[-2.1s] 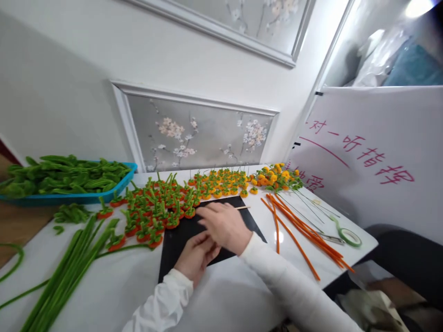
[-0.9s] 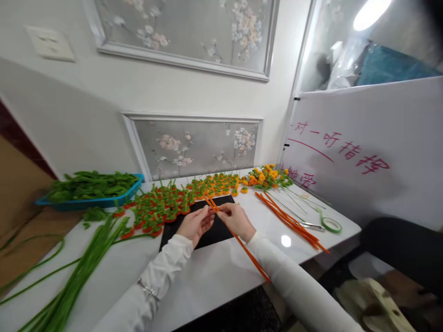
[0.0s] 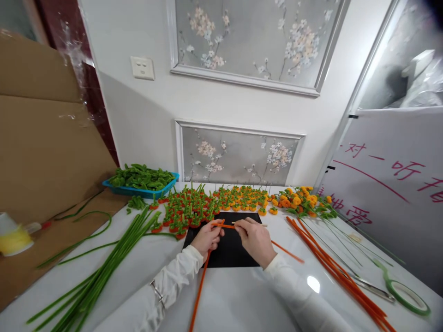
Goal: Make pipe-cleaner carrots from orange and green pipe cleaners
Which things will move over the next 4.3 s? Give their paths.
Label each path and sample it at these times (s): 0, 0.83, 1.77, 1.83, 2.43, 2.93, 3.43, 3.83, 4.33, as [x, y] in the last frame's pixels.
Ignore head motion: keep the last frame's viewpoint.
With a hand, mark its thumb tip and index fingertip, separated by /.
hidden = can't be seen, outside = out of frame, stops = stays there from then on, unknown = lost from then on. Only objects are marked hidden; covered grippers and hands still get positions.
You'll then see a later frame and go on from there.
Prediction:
orange pipe cleaner: [203, 277] [202, 268] [192, 278] [192, 277] [192, 281] [180, 299] [191, 278] [192, 273] hidden
orange pipe cleaner: [273, 243] [275, 255] [267, 243] [266, 244] [273, 257] [274, 259] [270, 236] [269, 232] [272, 248]
left hand: [225, 225]/[222, 224] [230, 227]/[227, 234] [230, 230]/[228, 239] [231, 232]/[229, 239] [232, 235]/[229, 247] [225, 241]/[225, 247] [231, 236]/[229, 244] [231, 238]/[229, 243] [230, 237]/[237, 244]
right hand: [240, 226]/[235, 227] [226, 227]/[223, 228] [234, 234]/[223, 235] [235, 234]/[224, 234] [236, 240]/[223, 230] [232, 240]/[226, 231] [234, 236]/[233, 236] [235, 236]/[231, 236] [239, 237]/[238, 245]

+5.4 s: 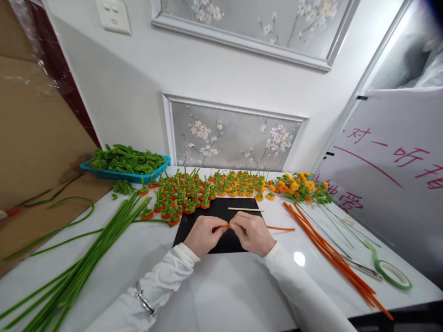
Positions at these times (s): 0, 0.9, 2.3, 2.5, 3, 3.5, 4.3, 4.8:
orange pipe cleaner: [227, 226] [189, 270] hidden [228, 229] [226, 224] [226, 222] [221, 225] [225, 225]
orange pipe cleaner: [270, 228] [266, 222] [272, 236] [282, 242] [278, 229] [311, 215] [311, 226] [316, 222]
right hand: [235, 224]/[232, 230] [234, 224]/[229, 230] [234, 226]/[234, 236] [235, 228]/[235, 238] [240, 221]/[238, 225] [275, 211]/[273, 215] [234, 223]/[231, 226] [235, 227]/[233, 225]

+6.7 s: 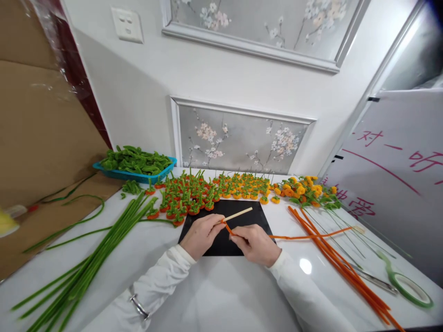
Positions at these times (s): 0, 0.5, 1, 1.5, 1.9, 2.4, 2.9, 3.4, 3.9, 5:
orange pipe cleaner: [315, 237] [309, 231] [313, 219] [297, 223] [295, 226] [299, 219] [288, 224] [295, 223] [288, 225] [286, 222]
thin wooden stick: [236, 215] [238, 224] [245, 236] [238, 217] [230, 222] [246, 233] [232, 213] [240, 229] [239, 220] [233, 212]
left hand: [224, 223]/[228, 222] [224, 229]/[225, 232] [230, 233]/[228, 238] [222, 223]/[227, 221] [222, 224]/[228, 223] [227, 231]/[230, 231] [216, 217]/[221, 217] [223, 226]/[228, 226] [219, 227]/[229, 217] [221, 223]/[228, 224]
right hand: [234, 236]/[237, 246] [233, 236]/[235, 243] [233, 218]/[235, 220] [231, 235]/[238, 244] [234, 224]/[235, 228] [235, 219]/[239, 224] [229, 237]/[238, 246] [237, 212]/[236, 218] [233, 232]/[237, 241] [235, 236]/[246, 247]

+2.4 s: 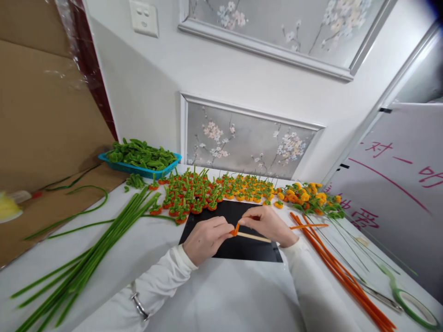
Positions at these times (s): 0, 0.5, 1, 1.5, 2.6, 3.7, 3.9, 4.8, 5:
orange pipe cleaner: [237, 229] [226, 227] [235, 225] [229, 225] [229, 225] [228, 223] [226, 219] [233, 232] [233, 231]
orange pipe cleaner: [306, 226] [295, 230] [303, 229] [294, 231] [293, 228] [302, 230] [292, 232] [296, 225] [296, 223]
thin wooden stick: [251, 236] [237, 214] [244, 231] [244, 222] [238, 214] [243, 222] [238, 214] [244, 233] [247, 231]
left hand: [231, 232]/[234, 233] [220, 217]/[225, 218] [227, 226]/[231, 227] [223, 227]/[234, 218] [225, 224]/[232, 225] [225, 225]/[232, 217] [222, 220]/[228, 214] [227, 234]/[233, 236] [228, 232]/[235, 229]
right hand: [240, 220]/[243, 226] [233, 239]/[241, 249] [243, 214]/[240, 219] [237, 233]/[241, 243] [239, 238]/[250, 250] [238, 223]/[242, 232] [236, 234]/[244, 245] [237, 215]/[243, 222] [238, 222]/[244, 232]

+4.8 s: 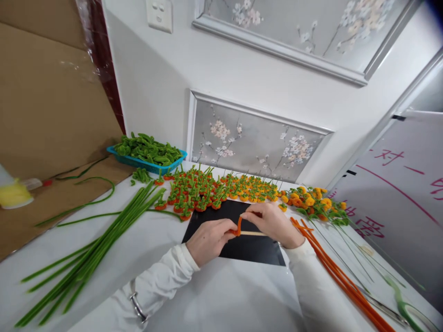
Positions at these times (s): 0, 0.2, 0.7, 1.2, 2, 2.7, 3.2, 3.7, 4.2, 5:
orange pipe cleaner: [237, 231] [237, 230] [229, 221] [236, 237] [229, 223] [234, 232] [228, 220] [236, 233] [233, 232] [222, 217]
orange pipe cleaner: [303, 229] [303, 226] [296, 233] [240, 226] [299, 237] [240, 226] [237, 228] [241, 229] [285, 231] [235, 223]
thin wooden stick: [249, 233] [253, 232] [242, 218] [248, 237] [240, 220] [249, 228] [239, 214] hidden hidden [233, 210]
left hand: [232, 232]/[238, 235] [233, 231]/[240, 228] [226, 221]/[234, 219] [231, 238]/[237, 243] [225, 224]/[234, 224] [231, 233]/[239, 239] [225, 224]/[235, 218] [226, 235]/[241, 236] [230, 234]/[231, 244] [226, 219]/[232, 213]
right hand: [243, 214]/[248, 222] [244, 221]/[248, 232] [241, 237]/[251, 248] [242, 219]/[244, 226] [240, 236]/[245, 247] [243, 223]/[245, 232] [242, 234]/[244, 245] [240, 219]/[240, 226] [232, 219]/[231, 225] [241, 228]/[244, 240]

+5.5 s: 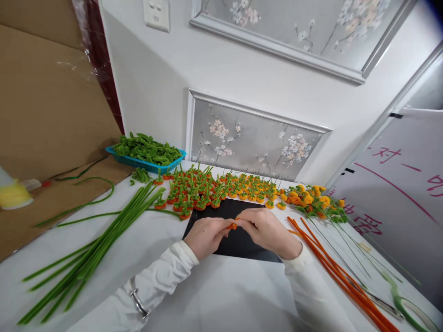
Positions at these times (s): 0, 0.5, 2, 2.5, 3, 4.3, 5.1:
orange pipe cleaner: [231, 226] [234, 231] [235, 233] [234, 227] [228, 221] [223, 215] [233, 226]
thin wooden stick: [239, 219] [247, 231] [247, 234] [247, 226] [240, 217] [234, 211] [244, 223]
left hand: [229, 229]/[234, 233] [234, 232]/[238, 236] [234, 233]/[239, 235] [233, 228]/[243, 220] [226, 220]/[236, 214] [227, 216]/[231, 216] [234, 227]/[237, 236]
right hand: [238, 220]/[239, 230] [238, 224]/[239, 230] [236, 219]/[241, 223] [239, 220]/[239, 225] [231, 222]/[231, 220] [241, 225]/[242, 238] [240, 220]/[239, 228]

